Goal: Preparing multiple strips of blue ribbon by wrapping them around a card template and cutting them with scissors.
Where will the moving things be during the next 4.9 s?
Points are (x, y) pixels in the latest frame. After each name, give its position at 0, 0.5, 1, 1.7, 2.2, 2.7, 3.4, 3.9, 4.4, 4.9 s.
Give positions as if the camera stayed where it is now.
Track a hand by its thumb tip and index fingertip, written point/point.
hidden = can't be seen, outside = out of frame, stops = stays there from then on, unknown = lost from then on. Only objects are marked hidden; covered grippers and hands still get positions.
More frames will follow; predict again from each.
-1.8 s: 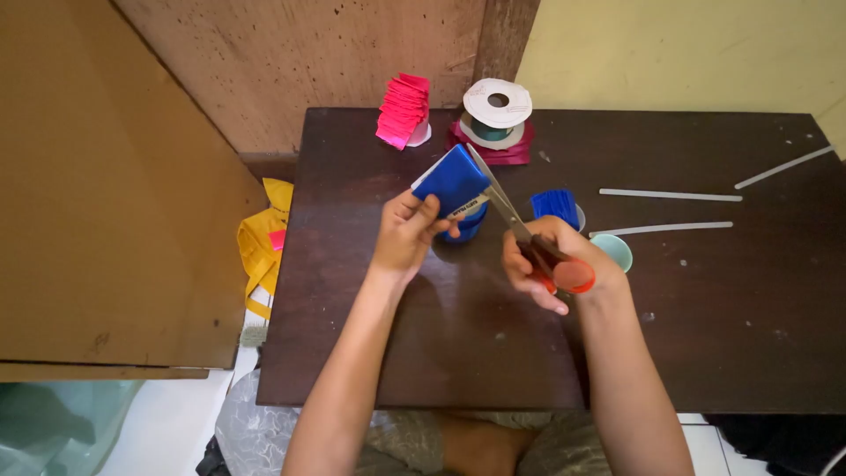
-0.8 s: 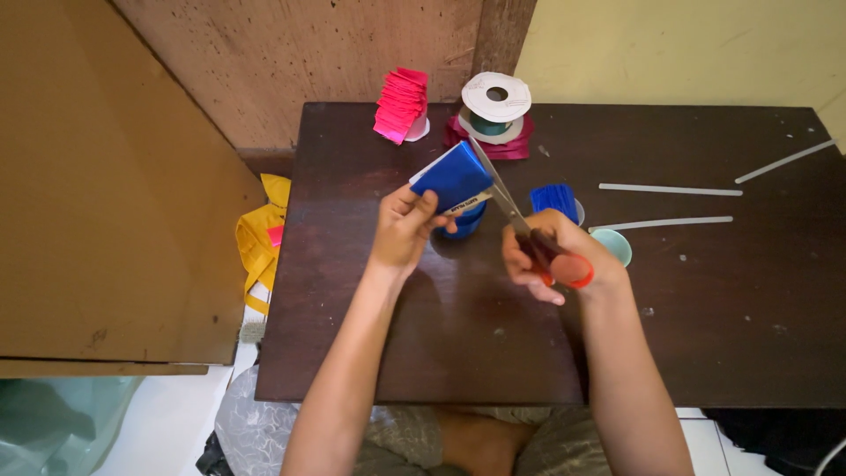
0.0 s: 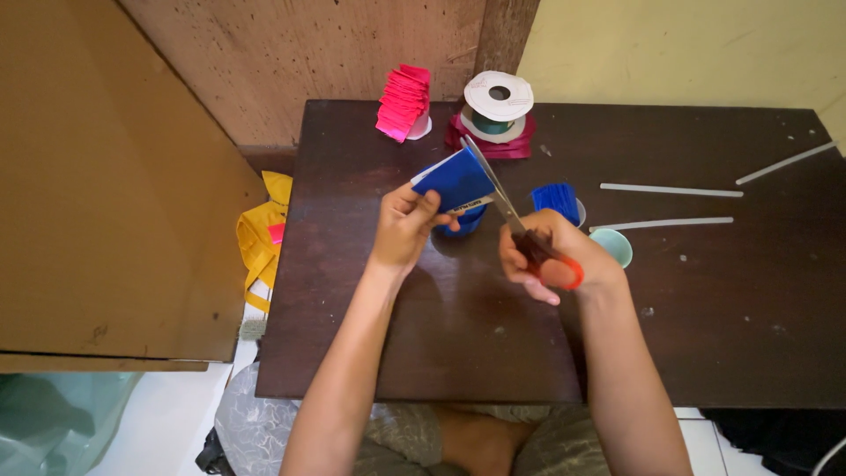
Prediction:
orange-handled scissors: (518, 227) (519, 225) (499, 201) (455, 190) (457, 203) stops
white printed card: (453, 182) (467, 193) (417, 152) (404, 141) (423, 149) (453, 167) (446, 172) (453, 180) (451, 173) (454, 179)
bundle of blue ribbon strips: (452, 178) (467, 189) (416, 147) (418, 146) (440, 154) (467, 174) (494, 173) (501, 173) (490, 188) (477, 204)
left hand: (438, 190)/(444, 199) (449, 197)/(450, 208) (399, 171)/(410, 177) (403, 169)/(404, 179) (422, 173)/(420, 180) (439, 180)/(436, 184) (439, 210)/(442, 188) (435, 213)/(452, 207) (440, 203)/(452, 205) (442, 203)/(458, 216)
right hand: (558, 276)/(525, 269) (558, 276)/(521, 264) (476, 260)/(504, 195) (470, 225)/(472, 210) (471, 169)/(473, 172) (506, 150)/(488, 139) (511, 165)/(515, 154) (523, 169)/(536, 149) (510, 184)/(518, 157) (497, 194)/(507, 177)

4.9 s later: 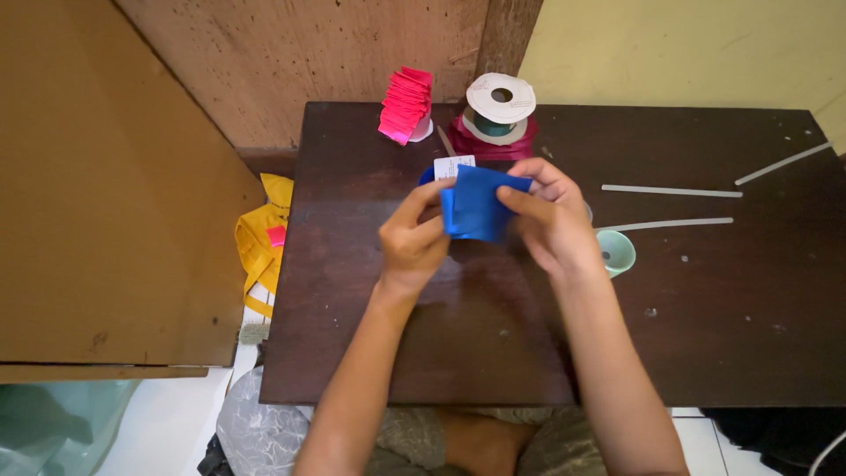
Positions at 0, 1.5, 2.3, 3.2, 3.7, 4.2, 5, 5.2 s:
bundle of blue ribbon strips: (481, 204) (471, 257) (473, 264) (597, 194) (582, 202) (580, 214) hidden hidden
left hand: (447, 203)/(462, 217) (448, 263)/(453, 240) (449, 267)/(452, 246) (566, 186)/(556, 173) (582, 186)/(572, 164) (580, 181)/(578, 166) (584, 183)/(580, 176) (586, 186)/(580, 176)
right hand: (501, 194)/(510, 177) (483, 264)/(475, 241) (490, 271)/(475, 251) (635, 218)/(642, 196) (606, 217)/(597, 211) (596, 223)/(591, 217) (605, 225)/(601, 221) (601, 229)/(602, 209)

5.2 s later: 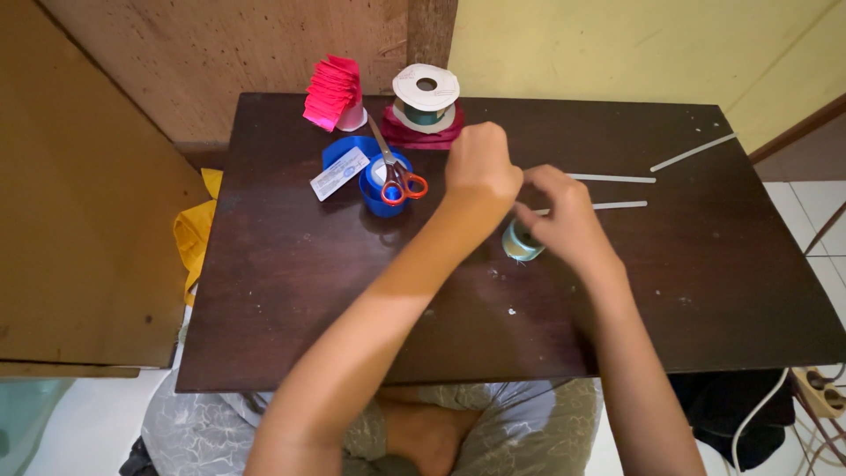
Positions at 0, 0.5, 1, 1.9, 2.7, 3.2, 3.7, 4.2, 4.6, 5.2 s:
left hand: (498, 168)/(495, 159) (504, 176)/(498, 167) (522, 171)/(507, 160) (495, 179)/(493, 171) (516, 184)/(502, 164) (508, 187)/(501, 177) (503, 190)/(503, 182) (508, 188)/(507, 185) (506, 211)/(497, 176) (488, 228)/(493, 185)
right hand: (513, 208)/(513, 188) (502, 221)/(507, 187) (502, 212)/(507, 190) (494, 221)/(505, 201) (499, 217)/(507, 201) (496, 225)/(498, 208) (495, 227)/(506, 202) (502, 224)/(509, 187) (499, 210)/(504, 177) (490, 229)/(497, 186)

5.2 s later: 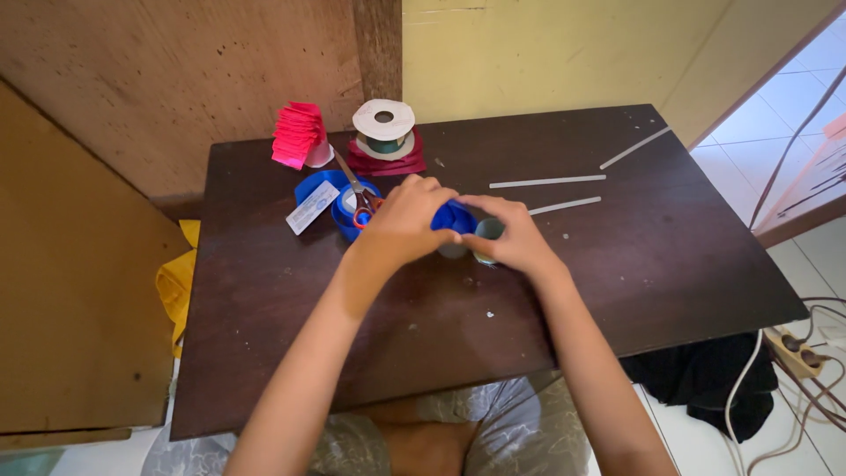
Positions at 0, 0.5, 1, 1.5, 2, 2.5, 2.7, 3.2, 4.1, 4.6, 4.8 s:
orange-handled scissors: (358, 190) (358, 190) (358, 190) (358, 190) (358, 190) (356, 190) (357, 181) (353, 194) (379, 154) (412, 178) (398, 208)
white printed card: (312, 208) (312, 208) (312, 208) (312, 208) (312, 208) (310, 221) (308, 222) (301, 229) (299, 197) (291, 225) (288, 226)
bundle of blue ribbon strips: (453, 218) (458, 219) (464, 213) (450, 206) (442, 205) stops
blue ribbon roll with loose end: (354, 210) (354, 210) (354, 210) (354, 210) (354, 210) (354, 210) (354, 210) (354, 210) (354, 210) (339, 215) (338, 220)
left hand: (456, 240)/(456, 200) (458, 237)/(463, 199) (458, 231)/(459, 196) (294, 193)/(296, 181) (311, 201)/(294, 189) (333, 219)/(312, 194) (335, 242)/(319, 221) (324, 251)/(293, 208) (311, 198)/(305, 200) (312, 227)/(321, 220) (317, 231)/(317, 231)
right hand: (459, 240)/(459, 200) (459, 242)/(459, 202) (456, 239)/(456, 198) (452, 236)/(440, 174) (434, 232)/(422, 183) (361, 226)/(357, 208) (354, 225)/(358, 213) (376, 218)/(360, 195) (372, 185)/(383, 162) (353, 205)/(370, 168) (338, 224)/(331, 203)

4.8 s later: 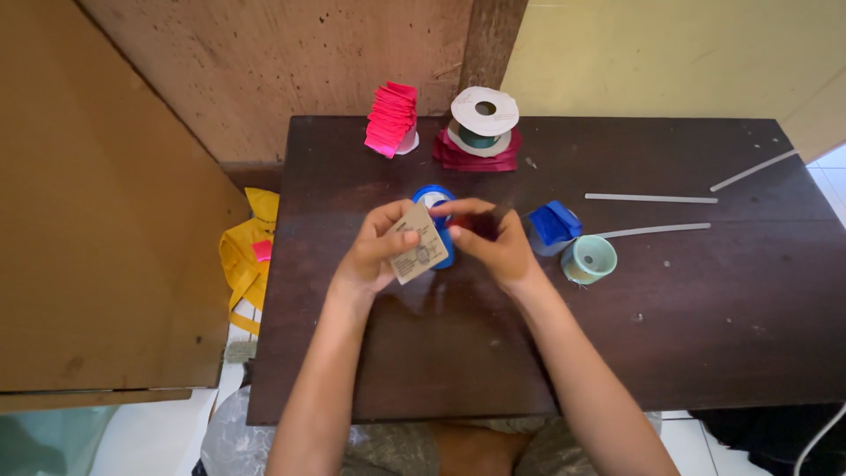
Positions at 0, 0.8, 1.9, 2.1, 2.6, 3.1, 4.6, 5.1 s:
orange-handled scissors: (500, 218) (500, 207) (522, 206) (519, 208) (518, 205) (517, 207) (509, 206) (507, 206)
white printed card: (415, 243) (417, 212) (444, 211) (444, 210) (445, 210) (447, 212) (436, 235) (435, 233)
blue ribbon roll with loose end: (436, 225) (444, 242) (435, 180) (419, 195) (417, 195) (418, 197) (432, 183) (428, 181)
left hand: (420, 238)/(416, 236) (424, 202)/(411, 183) (449, 224)/(440, 217) (452, 224)/(446, 220) (454, 225)/(449, 221) (452, 223)/(449, 226) (438, 212)/(433, 198) (436, 210)/(431, 198)
right hand: (440, 231)/(433, 206) (446, 206)/(440, 205) (437, 212)/(449, 209) (451, 202)/(456, 211) (448, 203)/(453, 208) (449, 206)/(454, 209) (444, 231)/(449, 227) (446, 218)/(446, 220)

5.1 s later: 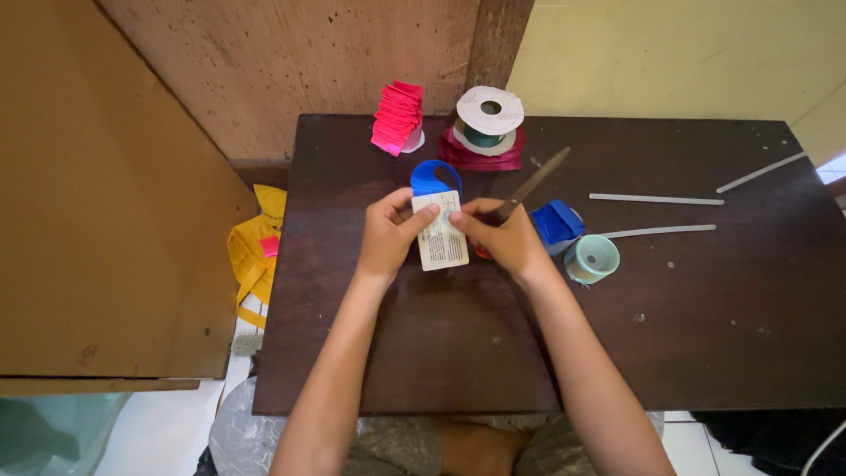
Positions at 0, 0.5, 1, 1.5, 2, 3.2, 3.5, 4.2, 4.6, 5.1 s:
orange-handled scissors: (513, 205) (492, 259) (522, 251) (586, 225) (557, 253) (524, 256) (550, 246) (545, 248) (561, 257) (557, 250)
white printed card: (440, 230) (433, 228) (443, 230) (508, 201) (483, 239) (464, 248) (480, 230) (478, 239) (468, 228) (472, 227)
blue ribbon roll with loose end: (435, 180) (430, 182) (448, 205) (499, 201) (482, 222) (474, 203) (479, 209) (480, 219) (465, 216) (468, 218)
left hand: (442, 208)/(437, 197) (432, 205)/(429, 196) (444, 208)/(446, 209) (485, 186)/(488, 199) (471, 193)/(480, 202) (494, 193)/(503, 194) (484, 211)/(476, 192) (506, 212)/(492, 224) (476, 187)/(457, 195) (476, 187)/(467, 184)
right hand: (451, 217)/(451, 218) (454, 231)/(442, 229) (457, 231)/(458, 229) (522, 203)/(541, 225) (493, 237)/(511, 254) (474, 247)/(482, 255) (493, 229)/(497, 244) (491, 232)/(494, 249) (509, 228)/(509, 212) (500, 242)/(495, 246)

